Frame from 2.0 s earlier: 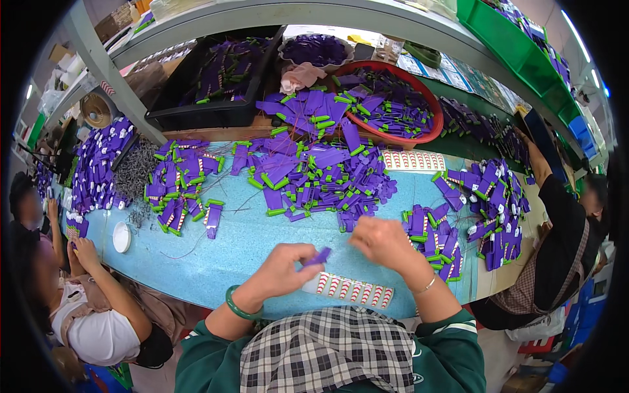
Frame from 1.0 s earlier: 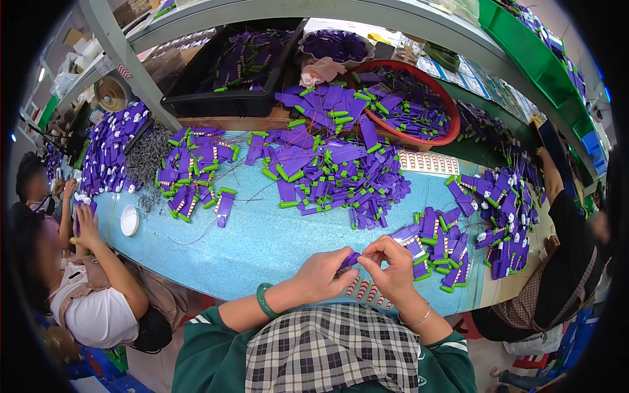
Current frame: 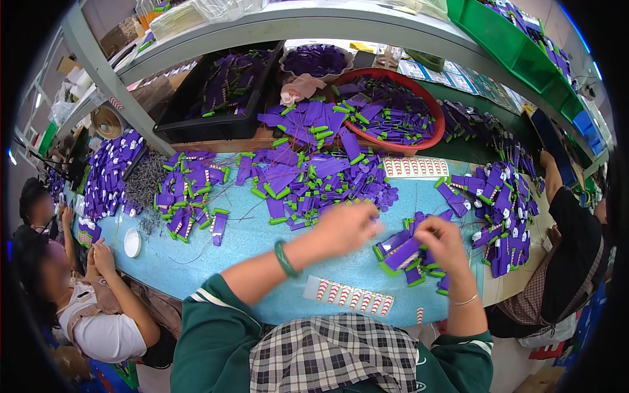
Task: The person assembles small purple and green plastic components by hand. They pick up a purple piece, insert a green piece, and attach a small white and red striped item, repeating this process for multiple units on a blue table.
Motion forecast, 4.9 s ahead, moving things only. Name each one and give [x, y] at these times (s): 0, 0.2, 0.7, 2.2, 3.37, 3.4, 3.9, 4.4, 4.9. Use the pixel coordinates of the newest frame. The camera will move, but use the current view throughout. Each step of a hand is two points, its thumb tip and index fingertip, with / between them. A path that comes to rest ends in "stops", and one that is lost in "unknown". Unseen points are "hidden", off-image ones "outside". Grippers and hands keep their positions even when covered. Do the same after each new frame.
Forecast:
purple plastic body with green end: hidden hidden [325, 167] [319, 263] [335, 263] [336, 263] [338, 270] [346, 288] [345, 288]
red and white striped sticker: hidden hidden hidden [340, 265] [349, 270] [349, 269] [350, 274] [348, 294] hidden
left hand: [379, 226]/[370, 219] [334, 172]/[328, 160] [317, 172]/[317, 168] [336, 274]/[336, 275] [345, 280]/[350, 265] [346, 280]/[350, 267] [336, 268]/[352, 272] [345, 278]/[350, 291] [335, 288]/[335, 293]
right hand: [415, 235]/[418, 235] [420, 241]/[425, 225] [336, 289]/[339, 279] [345, 271]/[349, 256] [346, 275]/[353, 276] [347, 275]/[355, 277] [340, 279]/[348, 260] [359, 266]/[338, 265] [346, 267]/[347, 272]

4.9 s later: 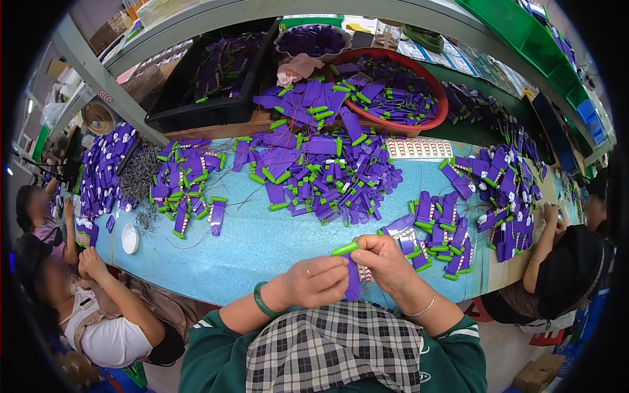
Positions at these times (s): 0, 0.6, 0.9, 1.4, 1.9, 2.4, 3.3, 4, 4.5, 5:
purple plastic body with green end: [352, 275] [355, 273] [377, 239] [359, 246] [358, 255] [336, 260] [295, 228] [346, 263] [416, 239] [411, 246]
small purple limb with green tip: hidden hidden hidden [349, 259] [341, 246] [356, 267] hidden hidden hidden hidden
left hand: [341, 275]/[341, 281] [343, 272]/[348, 271] [336, 225]/[333, 219] [345, 267]/[349, 248] [338, 253]/[338, 242] [350, 266]/[352, 260] [299, 230]/[305, 225] [350, 267]/[347, 266] [306, 191]/[300, 180] [276, 175]/[277, 163]
right hand: [352, 254]/[353, 258] [375, 264]/[373, 256] [379, 249]/[378, 235] [365, 257]/[358, 244] [370, 265]/[368, 250] [351, 280]/[351, 262] [361, 224]/[365, 219] [350, 259]/[357, 255] [423, 226]/[428, 217] [346, 271]/[345, 259]

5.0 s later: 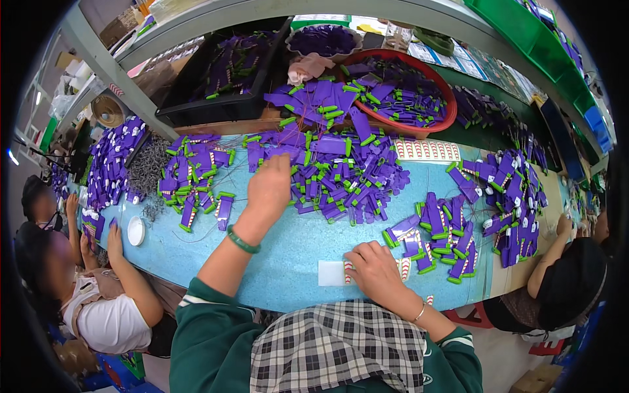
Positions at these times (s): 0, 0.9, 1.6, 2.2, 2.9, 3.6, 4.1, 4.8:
purple plastic body with green end: hidden [328, 246] [336, 242] [342, 241] [347, 250] [353, 252] [355, 275] [369, 262]
red and white striped sticker: hidden [347, 277] [359, 244] [356, 245] [361, 256] hidden hidden hidden
left hand: [284, 173]/[286, 161] [335, 255]/[341, 250] [346, 253]/[350, 244] [344, 253]/[352, 234] [355, 264]/[361, 251] [349, 267]/[349, 258] [343, 273]/[346, 280] [362, 269]/[361, 262]
right hand: [350, 270]/[350, 259] [353, 269]/[355, 263] [356, 254]/[360, 249] [351, 254]/[358, 253] [357, 259]/[367, 254] [374, 247]/[356, 231] [354, 252]/[357, 260] [370, 267]/[369, 261]

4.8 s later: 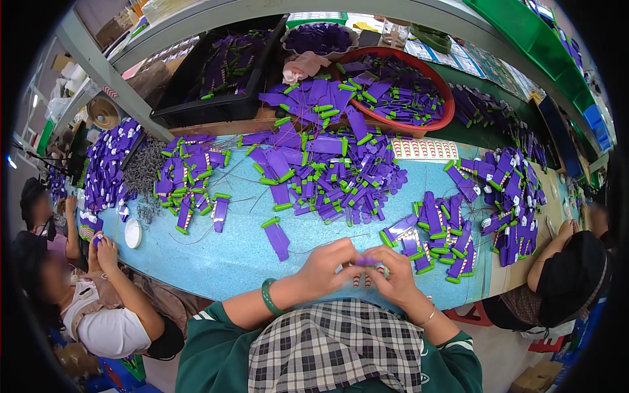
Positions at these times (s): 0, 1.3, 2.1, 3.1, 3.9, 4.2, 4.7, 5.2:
purple plastic body with green end: [367, 262] [362, 249] [337, 266] [321, 233] [349, 268] [354, 272] hidden hidden
purple plastic body with green end: [276, 239] [276, 239] [276, 239] [276, 239] [276, 239] [276, 239] [283, 241] [292, 252]
sheet of red and white stickers: [362, 280] [362, 280] [362, 280] [362, 280] [362, 280] [362, 280] [357, 276] [350, 272]
small purple limb with green tip: hidden [347, 243] [355, 271] hidden hidden hidden hidden hidden
left hand: [360, 269]/[359, 263] [341, 247]/[346, 235] [349, 277]/[344, 271] [325, 236]/[328, 237] [356, 274]/[351, 274] [356, 276]/[359, 266] [273, 244]/[285, 232] [276, 256]/[285, 242]
right hand: [368, 267]/[367, 261] [373, 259]/[372, 244] [365, 275]/[356, 253] [365, 241]/[365, 233] [352, 262]/[359, 261] [363, 258]/[367, 257] [370, 275]/[371, 264] [355, 269]/[355, 264]

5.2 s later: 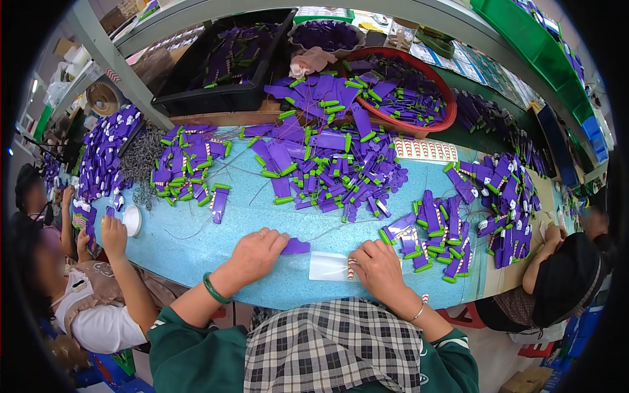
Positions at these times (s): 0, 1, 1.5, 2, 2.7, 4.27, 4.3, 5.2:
purple plastic body with green end: [292, 247] [332, 240] [340, 236] [341, 235] [346, 244] [352, 269] [352, 267] [362, 234]
red and white striped sticker: [351, 268] [352, 242] [355, 239] [356, 240] [359, 250] hidden hidden hidden
left hand: [274, 250]/[285, 236] [345, 252]/[347, 247] [344, 247]/[353, 228] [345, 249]/[354, 228] [355, 260]/[359, 246] [339, 268]/[342, 271] [339, 267]/[342, 269] [336, 227]/[338, 216]
right hand: [354, 265]/[354, 260] [351, 255]/[355, 246] [352, 250]/[358, 247] [352, 250]/[359, 248] [357, 255]/[366, 253] [356, 271]/[356, 288] [361, 276]/[361, 292] [369, 248]/[371, 224]

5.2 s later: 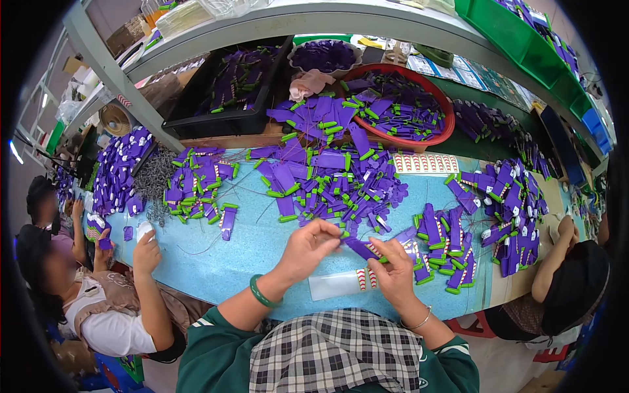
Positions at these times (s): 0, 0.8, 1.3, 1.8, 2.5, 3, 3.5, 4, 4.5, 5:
purple plastic body with green end: [363, 249] [340, 266] [309, 256] [270, 233] [346, 271] [414, 249] [415, 261] stops
purple plastic body with green end: hidden hidden hidden [281, 176] [281, 176] [281, 176] [283, 170] [279, 223] [336, 268] [332, 251]
red and white striped sticker: hidden hidden hidden hidden hidden [362, 280] [360, 284] [351, 288] [352, 274] [355, 254]
small purple limb with green tip: [347, 237] [356, 268] hidden hidden hidden hidden hidden hidden hidden hidden
left hand: [337, 243]/[338, 233] [349, 277]/[352, 269] [314, 256]/[315, 257] [267, 224]/[277, 219] [350, 278]/[347, 276] [308, 200]/[305, 192] [289, 177]/[275, 150] [282, 213]/[302, 215] [350, 278]/[351, 276] [336, 256]/[344, 241]
right hand: [370, 262]/[371, 239] [355, 282]/[350, 265] [362, 245]/[369, 241] [368, 234]/[365, 230] [349, 268]/[356, 265] [418, 236]/[422, 227] [360, 284]/[360, 275] [352, 281]/[352, 276] [358, 273]/[360, 266] [351, 265]/[355, 262]

